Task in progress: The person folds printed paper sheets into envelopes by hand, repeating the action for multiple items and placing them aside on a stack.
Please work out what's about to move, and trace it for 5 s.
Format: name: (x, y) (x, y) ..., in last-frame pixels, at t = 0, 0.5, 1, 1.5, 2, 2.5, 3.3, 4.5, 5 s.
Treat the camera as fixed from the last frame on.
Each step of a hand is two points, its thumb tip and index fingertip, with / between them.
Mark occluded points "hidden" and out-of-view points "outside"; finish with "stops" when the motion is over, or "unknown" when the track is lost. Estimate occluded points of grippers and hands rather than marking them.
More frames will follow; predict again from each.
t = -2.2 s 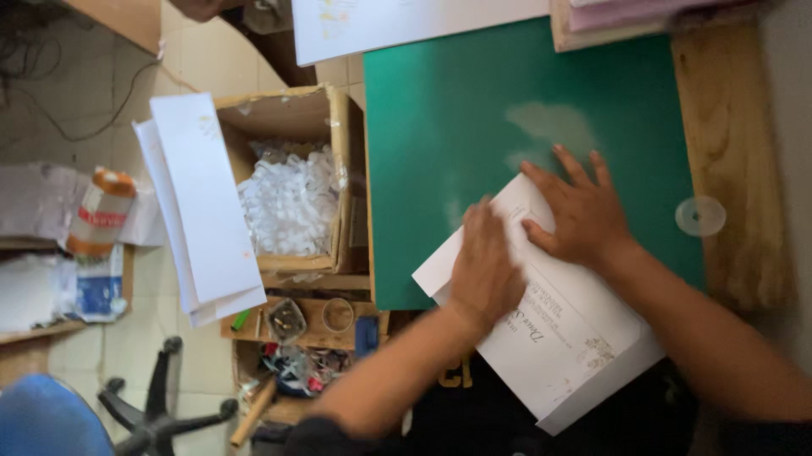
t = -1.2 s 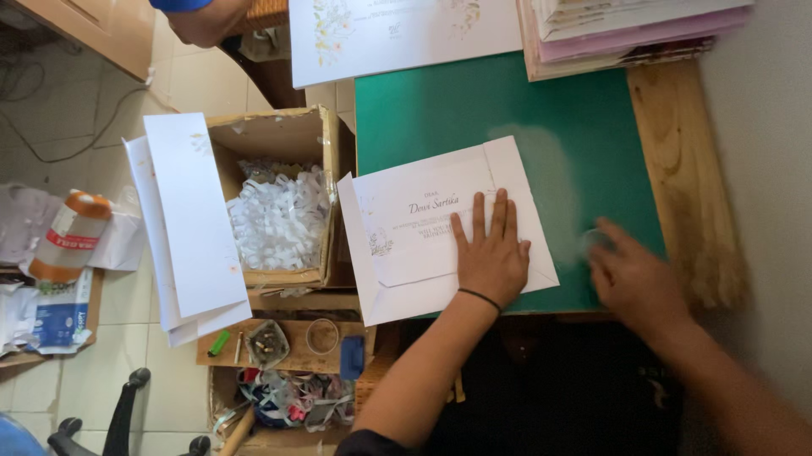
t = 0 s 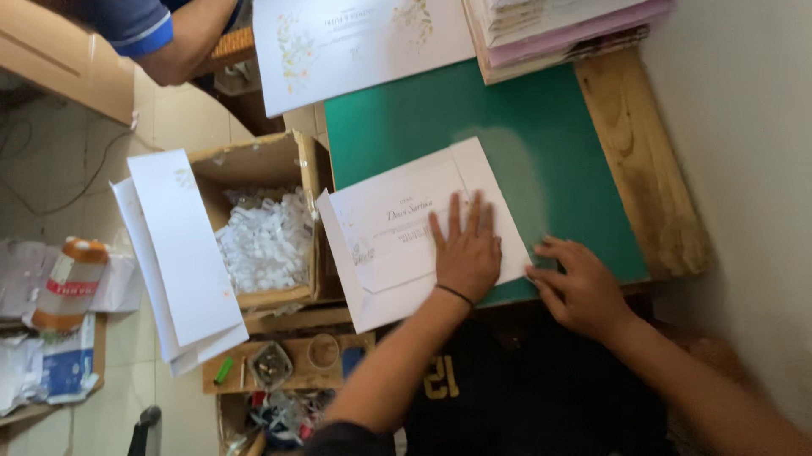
white floral envelope printed Dewi Sartika: (421, 232) (471, 63) outside outside hidden hidden hidden hidden hidden
white floral envelope sheet printed Wulan Febriyanti: (184, 247) (184, 247) (184, 247) (196, 255) (318, 283) (453, 310) (488, 304) (479, 280) (483, 281)
small round clear plastic disc: (546, 258) (599, 210) (603, 200) (626, 190) (641, 187) stops
left hand: (496, 241)/(487, 206) (333, 38)/(329, 45) outside (230, 284)/(178, 293) (323, 282)/(326, 264) (498, 250)/(492, 248) (476, 224)/(459, 183) (485, 205)/(476, 172) (453, 252)/(445, 222)
right hand: (537, 282)/(528, 270) (596, 225)/(593, 213) (595, 213)/(592, 203) (623, 192)/(636, 196) (571, 244)/(568, 228) (498, 273)/(497, 233) (503, 219)/(501, 204) (502, 219)/(491, 174) (505, 213)/(483, 172)

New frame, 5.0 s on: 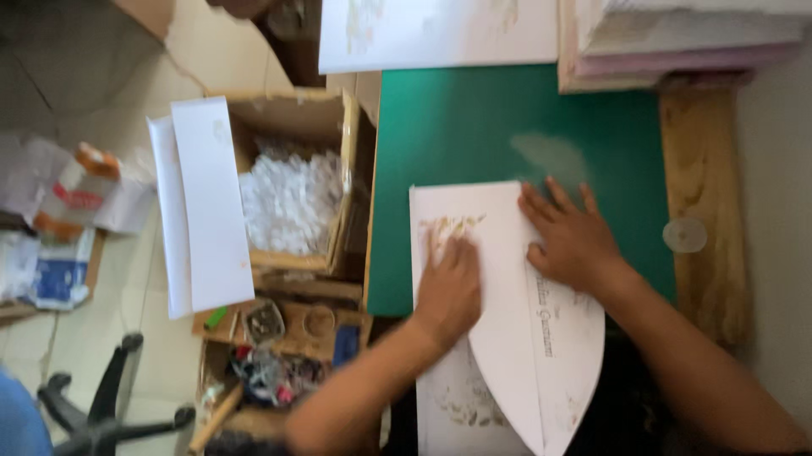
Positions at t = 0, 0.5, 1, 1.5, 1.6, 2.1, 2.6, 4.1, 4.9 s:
white floral envelope sheet printed Wulan Febriyanti: (507, 323) (513, 349) (527, 374) (538, 338) (533, 335) (530, 336) (533, 305) (539, 339) (504, 258)
small round clear plastic disc: (685, 234) (685, 234) (685, 234) (685, 234) (685, 234) (685, 234) (685, 234) (685, 234) (447, 141)
left hand: (473, 274)/(471, 239) (463, 259)/(458, 239) (492, 405)/(511, 392) (512, 442)/(514, 426) (511, 455)/(518, 442) (487, 237)/(514, 191) (496, 250)/(510, 203) (480, 272)/(474, 246) (485, 274)/(419, 223)
right hand: (534, 242)/(520, 193) (616, 307)/(614, 303) (445, 301)/(439, 293) (484, 221)/(485, 202) (480, 236)/(490, 206) (496, 278)/(493, 249) (545, 248)/(523, 227) (603, 309)/(606, 269) (438, 165)/(439, 137)

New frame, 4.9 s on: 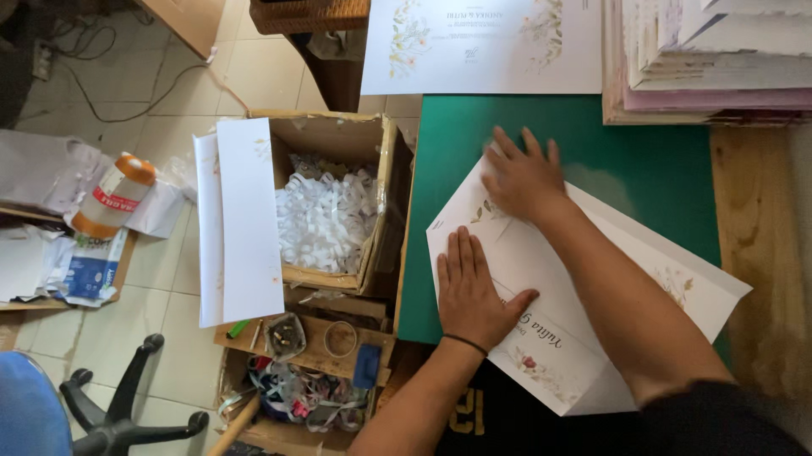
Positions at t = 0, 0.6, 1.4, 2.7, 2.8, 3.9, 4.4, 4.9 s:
white floral envelope sheet printed Wulan Febriyanti: (571, 281) (577, 291) (571, 259) (577, 242) (579, 241) (479, 309) (573, 339) (569, 326)
small round clear plastic disc: (497, 155) (767, 287) (780, 286) stops
left hand: (534, 293)/(468, 236) (534, 295)/(461, 243) (470, 367)/(471, 312) (505, 312)/(495, 279) (542, 317)/(490, 276) (566, 418)/(553, 403) (479, 307)/(470, 305) (497, 280)/(466, 286)
right hand: (488, 178)/(490, 150) (754, 297)/(764, 301) (631, 380)/(637, 331) (637, 328)/(651, 307) (603, 327)/(651, 301) (548, 376)/(555, 366) (651, 333)/(656, 328) (628, 310)/(655, 319)

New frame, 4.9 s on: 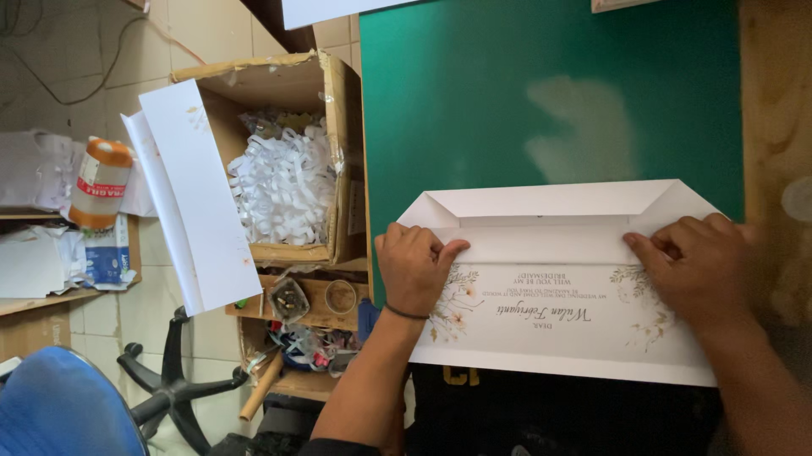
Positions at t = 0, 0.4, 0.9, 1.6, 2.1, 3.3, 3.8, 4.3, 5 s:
white floral envelope sheet printed Wulan Febriyanti: (558, 279) (557, 283) (550, 278) (583, 242) (574, 212) (580, 244) (609, 274) (517, 306) (507, 310)
small round clear plastic disc: (799, 199) (799, 199) (799, 199) (708, 212) (559, 217) (460, 122) (541, 358) (786, 172) (786, 172)
left hand: (470, 244)/(437, 255) (470, 254)/(466, 231) (432, 250)/(346, 218) (522, 268)/(495, 231) (528, 275)/(509, 173) (502, 317)/(428, 245) (546, 189)/(471, 160) (514, 220)/(490, 149) (524, 228)/(493, 147)
right hand: (629, 246)/(661, 253) (632, 243)/(644, 235) (646, 252)/(737, 204) (677, 245)/(677, 226) (548, 250)/(542, 229) (466, 143)/(458, 121) (555, 326)/(542, 298) (511, 192)/(531, 124) (500, 246)/(500, 171)

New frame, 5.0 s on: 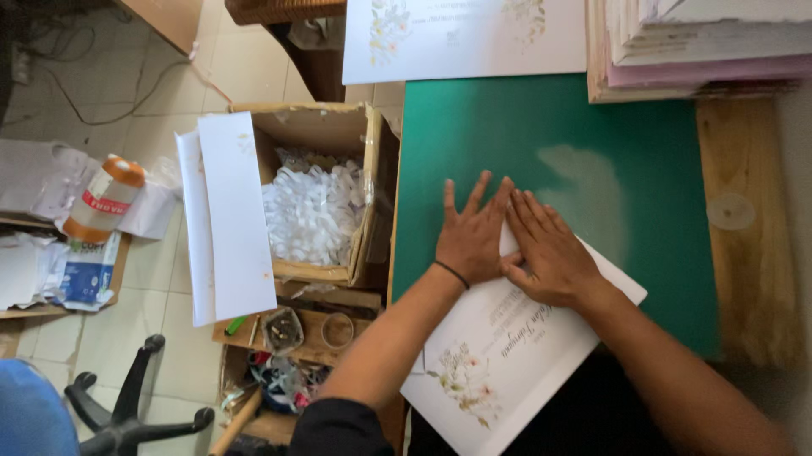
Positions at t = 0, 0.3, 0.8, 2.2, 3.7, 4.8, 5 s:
white floral envelope sheet printed Wulan Febriyanti: (507, 323) (493, 323) (470, 311) (477, 318) (553, 311) (550, 302) (464, 247)
small round clear plastic disc: (731, 212) (731, 212) (737, 232) (653, 291) (697, 256) stops
left hand: (525, 252)/(506, 181) (520, 230)/(505, 191) (514, 219)/(519, 193) (519, 229)/(535, 211) (513, 262)/(522, 199) (522, 254)/(473, 240) (554, 250)/(552, 192)
right hand: (504, 265)/(509, 202) (591, 325)/(608, 271) (720, 241)/(727, 238) (645, 300)/(645, 288) (534, 232)/(548, 176) (557, 229)/(581, 180) (544, 340)/(573, 305)

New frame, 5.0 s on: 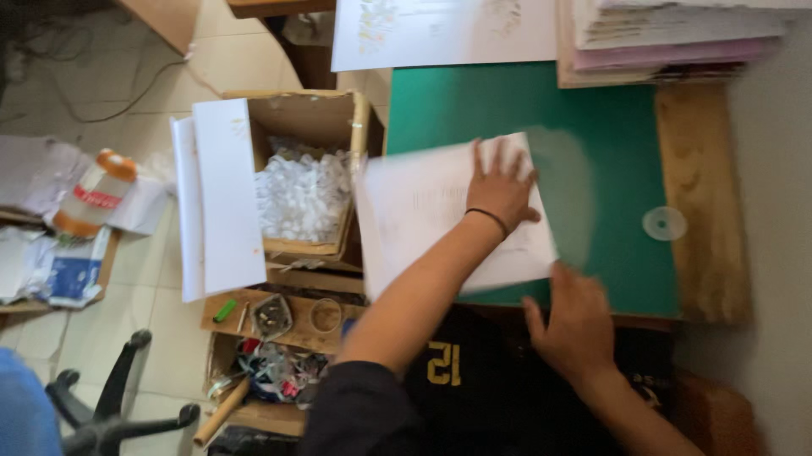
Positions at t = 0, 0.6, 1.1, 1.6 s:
white floral envelope sheet printed Wulan Febriyanti: (454, 218) (458, 205) stops
small round clear plastic disc: (664, 223) (551, 139) (530, 160) (565, 256)
left hand: (539, 218)/(537, 164) (521, 231)/(521, 196) (524, 232)/(510, 183) (523, 247)/(546, 231)
right hand: (530, 302)/(557, 268) (535, 151)/(535, 150) (515, 175)/(514, 158) (556, 281)/(552, 266)

